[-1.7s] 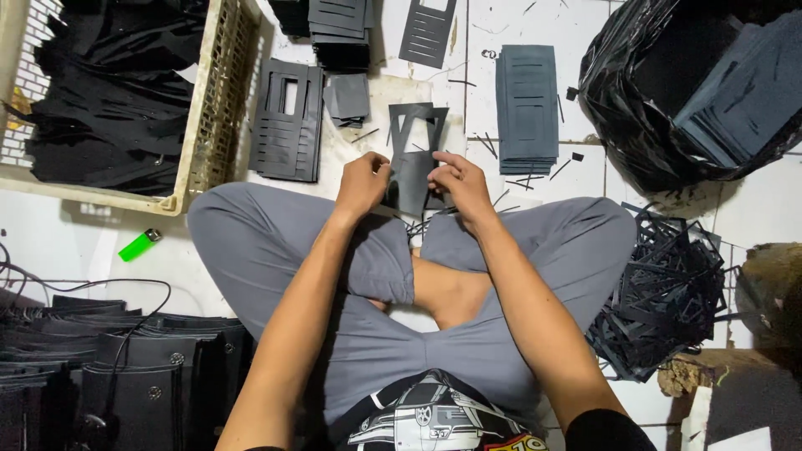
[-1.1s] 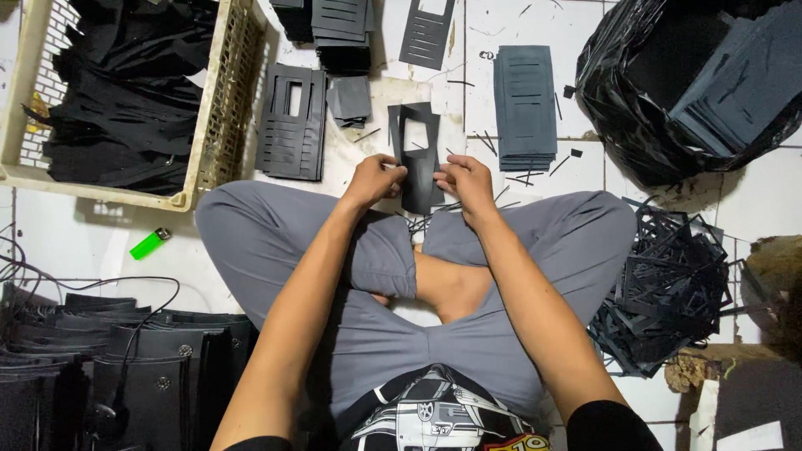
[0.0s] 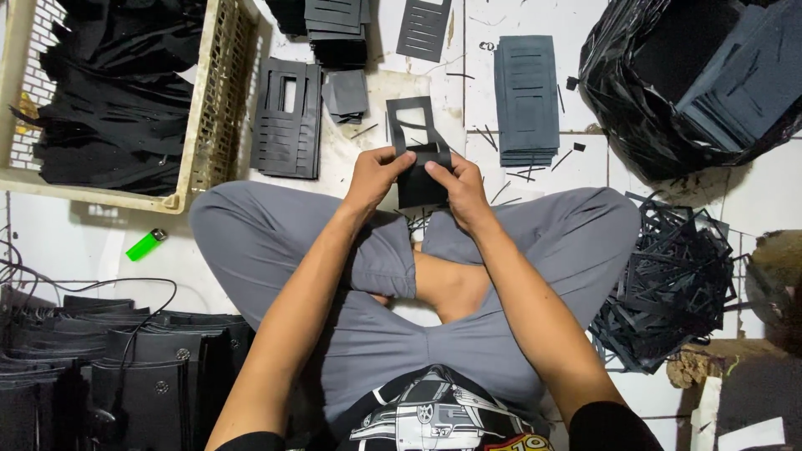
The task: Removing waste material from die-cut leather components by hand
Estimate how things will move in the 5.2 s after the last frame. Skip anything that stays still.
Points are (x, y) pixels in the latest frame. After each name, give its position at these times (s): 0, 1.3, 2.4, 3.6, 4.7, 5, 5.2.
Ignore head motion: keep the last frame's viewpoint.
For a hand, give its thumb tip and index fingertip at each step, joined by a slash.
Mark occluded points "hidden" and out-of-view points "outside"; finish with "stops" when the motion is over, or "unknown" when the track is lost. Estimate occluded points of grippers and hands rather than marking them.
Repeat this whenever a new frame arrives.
black leather panel with window and slots: (424, 163) (416, 159) (434, 159) (432, 167) (431, 158) (435, 159) (448, 152)
left hand: (414, 156)/(412, 159) (417, 157)/(420, 164) (420, 155)/(422, 147) (425, 164)/(425, 175) (428, 158)/(421, 155) (423, 152)/(417, 152) (406, 161)/(402, 160)
right hand: (425, 165)/(425, 163) (417, 183)/(417, 176) (448, 153)/(440, 162) (428, 173)/(432, 181) (440, 160)/(434, 163) (456, 145)/(445, 145) (465, 141)/(456, 138)

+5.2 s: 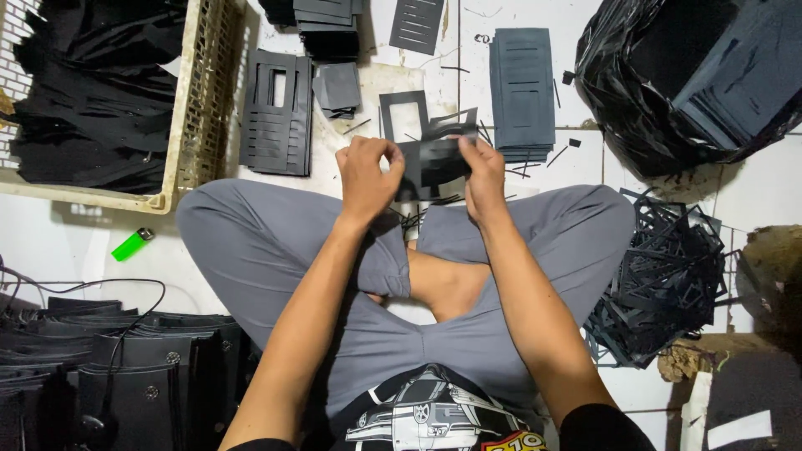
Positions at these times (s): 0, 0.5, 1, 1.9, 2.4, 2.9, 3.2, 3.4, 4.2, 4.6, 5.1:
black leather panel with window and slots: (445, 150) (428, 159) (427, 160) (427, 155) (433, 153) (427, 155) (423, 154) (423, 155) (426, 158) (441, 150) (434, 153)
left hand: (402, 159)/(398, 158) (421, 163)/(415, 160) (415, 163)/(415, 168) (423, 155)/(419, 157) (416, 162)/(406, 170) (420, 161)/(414, 163) (416, 157)/(413, 163) (418, 162)/(415, 168) (420, 152)/(417, 153) (391, 152)/(394, 147) (425, 162)/(425, 157)
right hand: (462, 139)/(453, 136) (422, 169)/(425, 157) (418, 170)/(419, 170) (435, 157)/(428, 164) (444, 149)/(436, 146) (421, 164)/(424, 161) (420, 167)/(422, 169) (420, 168)/(420, 170) (436, 156)/(428, 150) (467, 143)/(460, 140) (437, 166)/(432, 156)

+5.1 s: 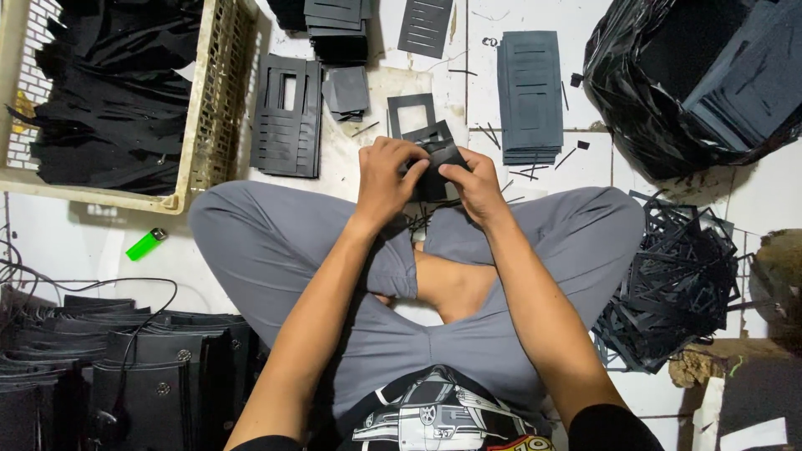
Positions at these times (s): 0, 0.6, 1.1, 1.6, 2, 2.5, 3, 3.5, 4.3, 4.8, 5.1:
black leather panel with window and slots: (437, 155) (435, 156) (429, 154) (442, 149) (435, 151) (431, 152) (423, 157) (424, 153) (449, 136) (422, 149) (429, 153)
left hand: (429, 164)/(428, 159) (422, 162)/(422, 166) (416, 150)/(416, 146) (403, 153)/(403, 155) (430, 165)/(429, 157) (420, 160)/(418, 161) (414, 155)/(415, 159) (417, 156)/(418, 147) (415, 145)/(424, 184) (396, 149)/(402, 123) (403, 162)/(408, 134)
right hand: (440, 168)/(436, 158) (428, 170)/(430, 170) (428, 162)/(426, 166) (465, 142)/(453, 140) (435, 161)/(433, 153) (427, 162)/(429, 160) (425, 174)/(423, 171) (437, 156)/(429, 153) (483, 133)/(478, 124) (460, 151)/(438, 157) (448, 155)/(448, 129)

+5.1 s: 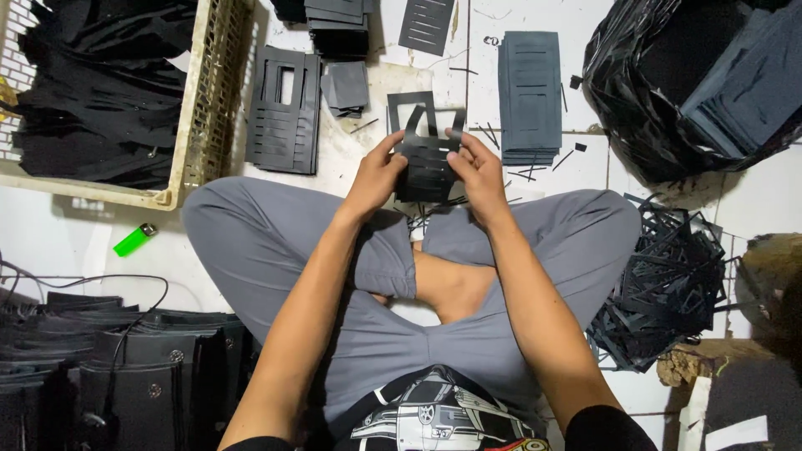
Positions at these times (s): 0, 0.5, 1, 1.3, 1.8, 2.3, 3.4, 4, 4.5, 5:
black leather panel with window and slots: (427, 153) (310, 122) (251, 116) (276, 111) stops
black leather panel with window and slots: (412, 144) (412, 144) (412, 144) (412, 144) (418, 159) (419, 161) (427, 162) (434, 160) (428, 171) (421, 177)
left hand: (403, 162)/(407, 134) (276, 143)/(273, 112) (255, 136)/(250, 124) (370, 158)/(365, 145) (396, 160)/(397, 158) (403, 158)/(402, 162) (422, 162)/(414, 151) (416, 161)/(423, 155) (420, 167)/(416, 166) (414, 163)/(421, 170)
right hand: (448, 156)/(448, 130) (332, 141)/(333, 107) (374, 152)/(370, 141) (437, 177)/(438, 165) (432, 166)/(431, 165) (433, 164)/(432, 164) (438, 159)/(431, 155) (440, 163)/(439, 154) (425, 173)/(429, 175) (419, 185)/(419, 185)

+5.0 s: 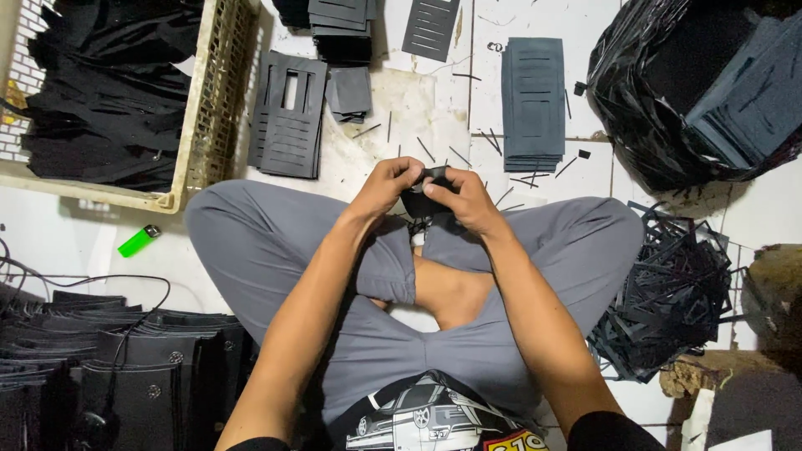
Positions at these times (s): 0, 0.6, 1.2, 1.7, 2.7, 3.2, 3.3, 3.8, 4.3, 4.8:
black leather panel with window and slots: (427, 183) (434, 168) (451, 153) (441, 166) (427, 178) (434, 163) (435, 162) (444, 157) (440, 156) (436, 165)
left hand: (421, 169)/(428, 176) (430, 161)/(426, 163) (386, 149)/(388, 155) (432, 171)/(430, 161) (418, 161)/(427, 168) (428, 161)/(423, 162) (430, 158)/(425, 160) (421, 167)/(423, 158) (427, 163)/(428, 157) (429, 169)/(425, 168)
right hand: (425, 191)/(426, 190) (444, 171)/(437, 172) (470, 148)/(463, 144) (438, 174)/(440, 162) (426, 180)/(426, 177) (447, 167)/(440, 166) (448, 164)/(440, 162) (459, 155)/(452, 150) (434, 169)/(439, 168) (428, 172)/(435, 177)

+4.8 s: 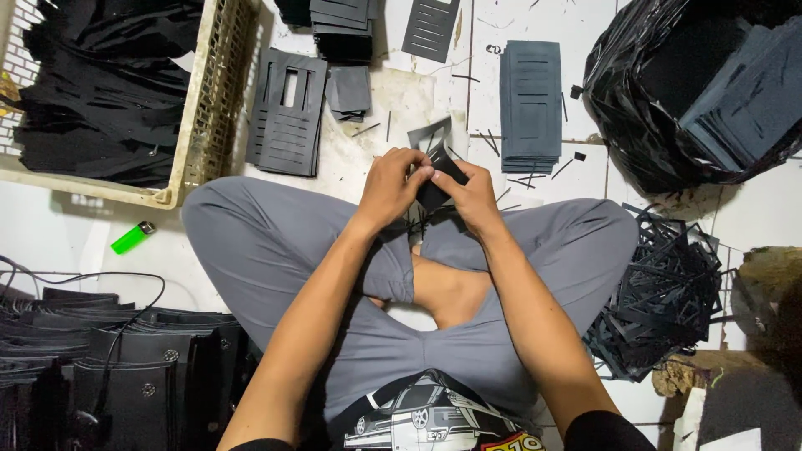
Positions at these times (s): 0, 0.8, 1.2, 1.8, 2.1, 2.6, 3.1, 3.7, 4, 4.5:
black leather panel with window and slots: (439, 167) (437, 171) (438, 168) (441, 166) (443, 157) (442, 153) (443, 153) (435, 149) (431, 150) (433, 163)
left hand: (432, 170)/(427, 169) (437, 172)/(432, 161) (421, 154)/(418, 157) (433, 166)/(431, 157) (432, 155)/(428, 158) (414, 164)/(422, 157) (428, 160)/(431, 155) (429, 162)/(423, 161) (430, 163)/(430, 163) (419, 153)/(428, 163)
right hand: (431, 174)/(437, 179) (440, 170)/(436, 165) (456, 160)/(446, 159) (435, 175)/(437, 166) (444, 164)/(444, 164) (439, 173)/(443, 158) (433, 176)/(435, 154) (438, 174)/(438, 162) (436, 167)/(436, 164) (434, 170)/(427, 170)

